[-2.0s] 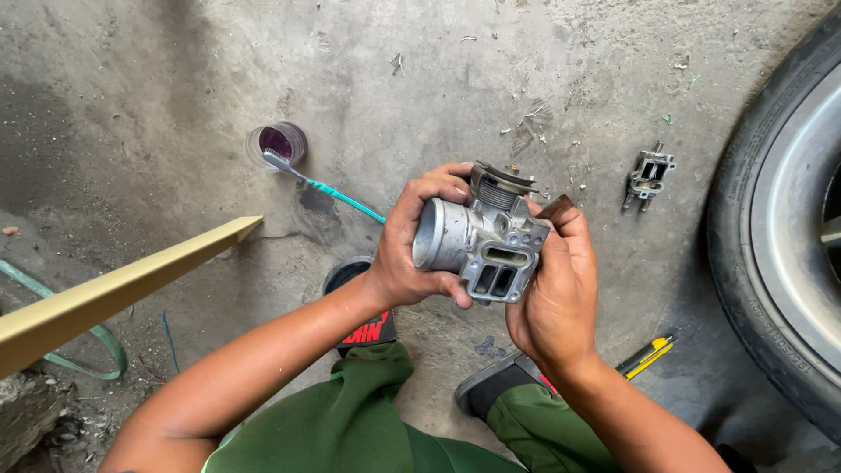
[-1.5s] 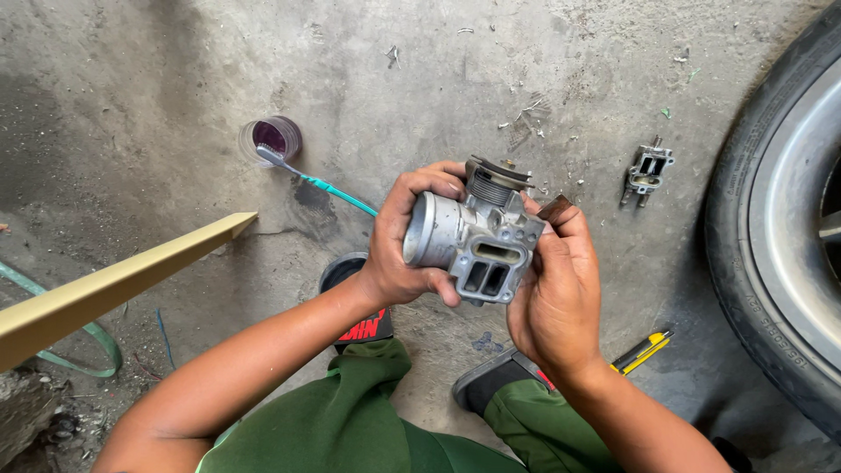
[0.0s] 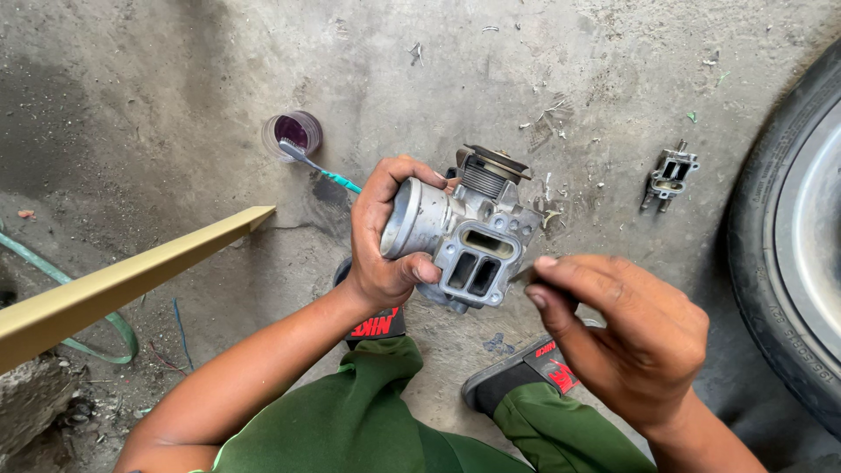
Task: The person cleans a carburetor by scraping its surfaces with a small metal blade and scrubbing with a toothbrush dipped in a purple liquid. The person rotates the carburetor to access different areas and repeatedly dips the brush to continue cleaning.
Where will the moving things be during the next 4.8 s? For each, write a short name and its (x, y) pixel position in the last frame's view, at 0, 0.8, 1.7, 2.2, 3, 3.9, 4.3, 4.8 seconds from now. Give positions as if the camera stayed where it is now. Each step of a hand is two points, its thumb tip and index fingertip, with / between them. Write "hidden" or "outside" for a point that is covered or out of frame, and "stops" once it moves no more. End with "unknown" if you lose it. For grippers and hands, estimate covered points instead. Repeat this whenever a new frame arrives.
silver metal carburetor: (465, 231) (465, 226) (473, 229) (473, 228) (471, 220) (470, 213) stops
small metal blade: (524, 275) (525, 264) (525, 259) (523, 262) (519, 273) (585, 238) (592, 227) (600, 213)
left hand: (427, 275)/(435, 178) (426, 268)/(432, 175) (451, 286)/(442, 183) (455, 285)/(440, 181) (461, 280)/(440, 178) (467, 279)/(436, 175) (470, 271)/(435, 173) (472, 268)/(440, 179)
right hand: (535, 285)/(546, 259) (536, 276)/(549, 248) (537, 274)/(548, 243) (540, 278)/(549, 246) (537, 290)/(542, 256) (591, 237)/(620, 226) (562, 242)/(594, 190) (586, 218)/(588, 220)

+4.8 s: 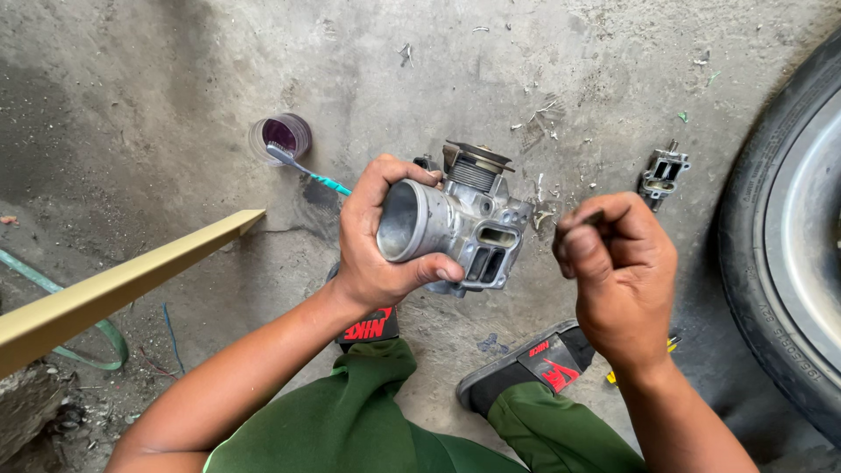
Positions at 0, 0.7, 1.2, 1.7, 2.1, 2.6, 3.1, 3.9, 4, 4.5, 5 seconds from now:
silver metal carburetor: (457, 221) (454, 229) (440, 224) (439, 223) (440, 224) (442, 229) (458, 230) stops
small metal blade: (586, 221) (594, 212) (528, 294) (503, 305) (508, 308) (517, 325) (505, 351) (534, 269) (534, 268) (525, 273) (537, 260)
left hand: (458, 278)/(426, 186) (433, 275)/(427, 183) (440, 298)/(407, 186) (450, 304)/(406, 187) (450, 306)/(406, 188) (449, 312)/(407, 192) (454, 311)/(424, 197) (471, 299)/(425, 193) (473, 298)/(425, 193) (471, 295)/(422, 190) (457, 296)/(419, 187)
right hand: (572, 225)/(574, 227) (593, 232)/(570, 211) (539, 302)/(552, 282) (519, 311)/(527, 288) (524, 316)/(538, 293) (502, 319)/(495, 276) (516, 327)/(483, 307) (560, 269)/(562, 247) (561, 270)/(561, 246) (555, 282)/(545, 249) (564, 269)/(577, 252)

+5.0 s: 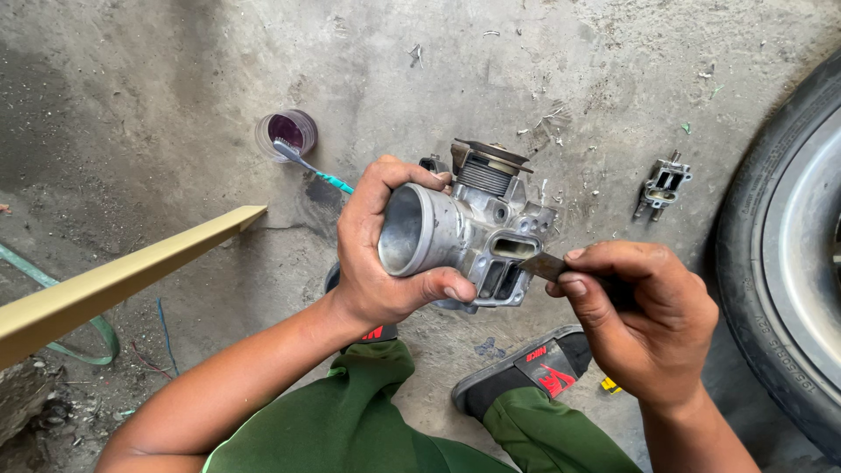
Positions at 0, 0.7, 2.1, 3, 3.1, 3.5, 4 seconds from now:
silver metal carburetor: (467, 229) (467, 232) (451, 221) (455, 226) (454, 223) (452, 217) (460, 229)
small metal blade: (545, 267) (548, 268) (516, 284) (540, 268) (536, 273) (517, 303) (537, 264)
left hand: (469, 301)/(431, 189) (464, 303)/(431, 192) (450, 292)/(409, 182) (457, 299)/(414, 185) (453, 295)/(412, 185) (441, 284)/(407, 177) (437, 289)/(420, 181)
right hand: (573, 277)/(586, 260) (575, 277)/(586, 260) (540, 297)/(550, 277) (565, 280)/(578, 261) (561, 286)/(574, 266) (545, 315)/(555, 294) (569, 267)/(577, 252)

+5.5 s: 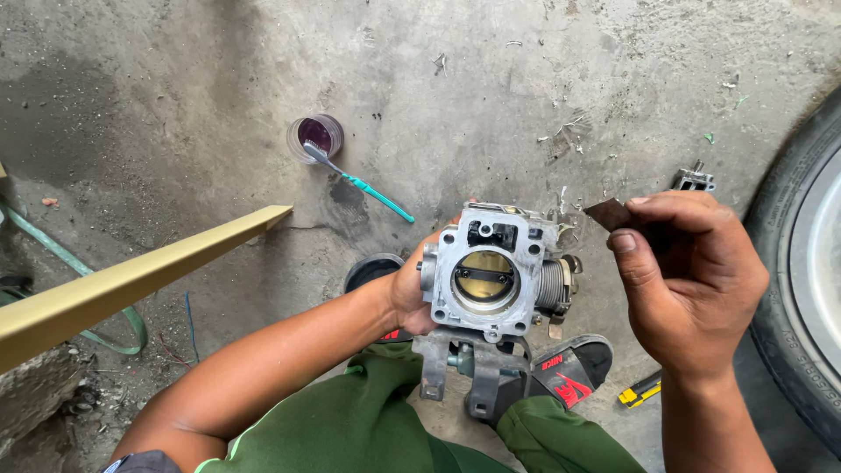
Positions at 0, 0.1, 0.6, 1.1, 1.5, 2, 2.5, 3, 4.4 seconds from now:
silver metal carburetor: (489, 284) (488, 284) (498, 309) (492, 290) (489, 283) (472, 251) (470, 245) (444, 235) (456, 262)
small metal blade: (610, 215) (606, 216) (606, 250) (556, 276) (545, 279) (541, 269) (538, 268) hidden (566, 239)
left hand: (460, 212)/(521, 251) (459, 217)/(519, 254) (471, 220)/(527, 250) (462, 205)/(526, 238) (454, 197)/(521, 231) (419, 166)/(507, 187) (412, 161)/(506, 183) (407, 176)/(486, 201) (418, 183)/(490, 211)
right hand: (619, 232)/(647, 208) (618, 235)/(645, 211) (625, 254)/(656, 241) (593, 273)/(599, 258) (586, 284)/(580, 264) (563, 276)/(583, 266) (553, 276)/(571, 263) (614, 242)/(616, 228) (571, 245)/(591, 221)

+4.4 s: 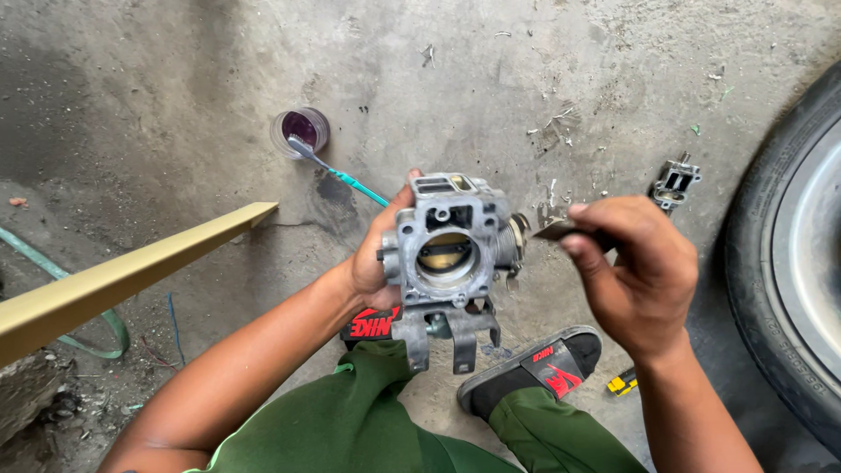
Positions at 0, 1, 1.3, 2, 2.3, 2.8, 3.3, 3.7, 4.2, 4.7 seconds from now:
silver metal carburetor: (447, 255) (457, 250) (452, 246) (468, 251) (478, 274) (484, 275) (467, 264) (475, 297) (271, 287) (282, 277)
small metal blade: (556, 230) (517, 266) (499, 269) (499, 282) hidden hidden hidden (502, 194) (512, 192) (517, 193)
left hand: (406, 175)/(479, 203) (408, 168)/(491, 196) (398, 163)/(486, 190) (421, 168)/(499, 201) (464, 193)/(517, 243) (462, 194)/(516, 242) (454, 224)/(474, 225) (481, 352)/(478, 268) (186, 276)/(290, 231) (214, 245)/(322, 222)
right hand: (561, 236)/(581, 212) (538, 268)/(554, 257) (521, 268)/(533, 259) (523, 279)/(538, 269) (505, 270)/(510, 260) (498, 318)/(491, 302) (628, 175)/(637, 162) (517, 212)/(515, 198) (373, 200)/(382, 177) (518, 211)/(531, 202)

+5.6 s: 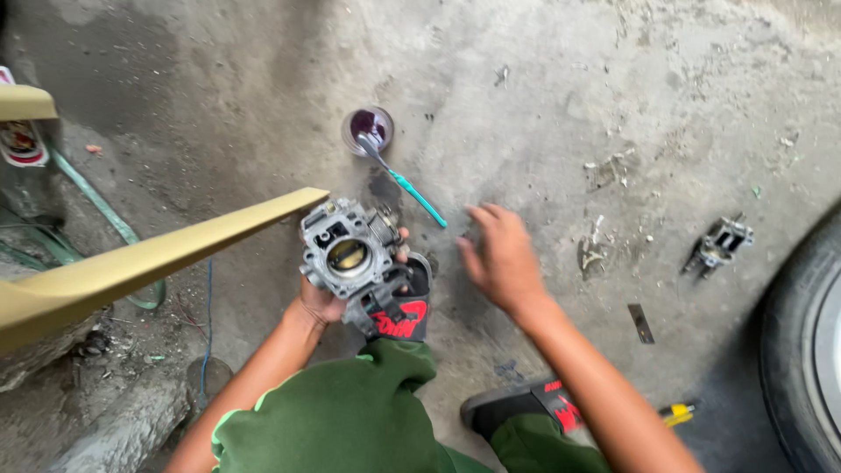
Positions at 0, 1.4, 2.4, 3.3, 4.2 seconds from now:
silver metal carburetor: (350, 255) (327, 253) (411, 230) (491, 257) (484, 260)
teal toothbrush: (401, 181) hidden hidden (602, 218) (623, 232)
clear plastic cup of purple liquid: (368, 130) (354, 130) (621, 205) (597, 211) (597, 211)
left hand: (333, 215)/(396, 207) (266, 194)/(389, 186) (372, 170)/(464, 184) (464, 187)/(545, 221) (456, 197)/(533, 228)
right hand: (462, 241)/(472, 204) (389, 135)/(343, 80) (635, 230)/(626, 185) (616, 245)/(604, 188) (637, 253)/(649, 241)

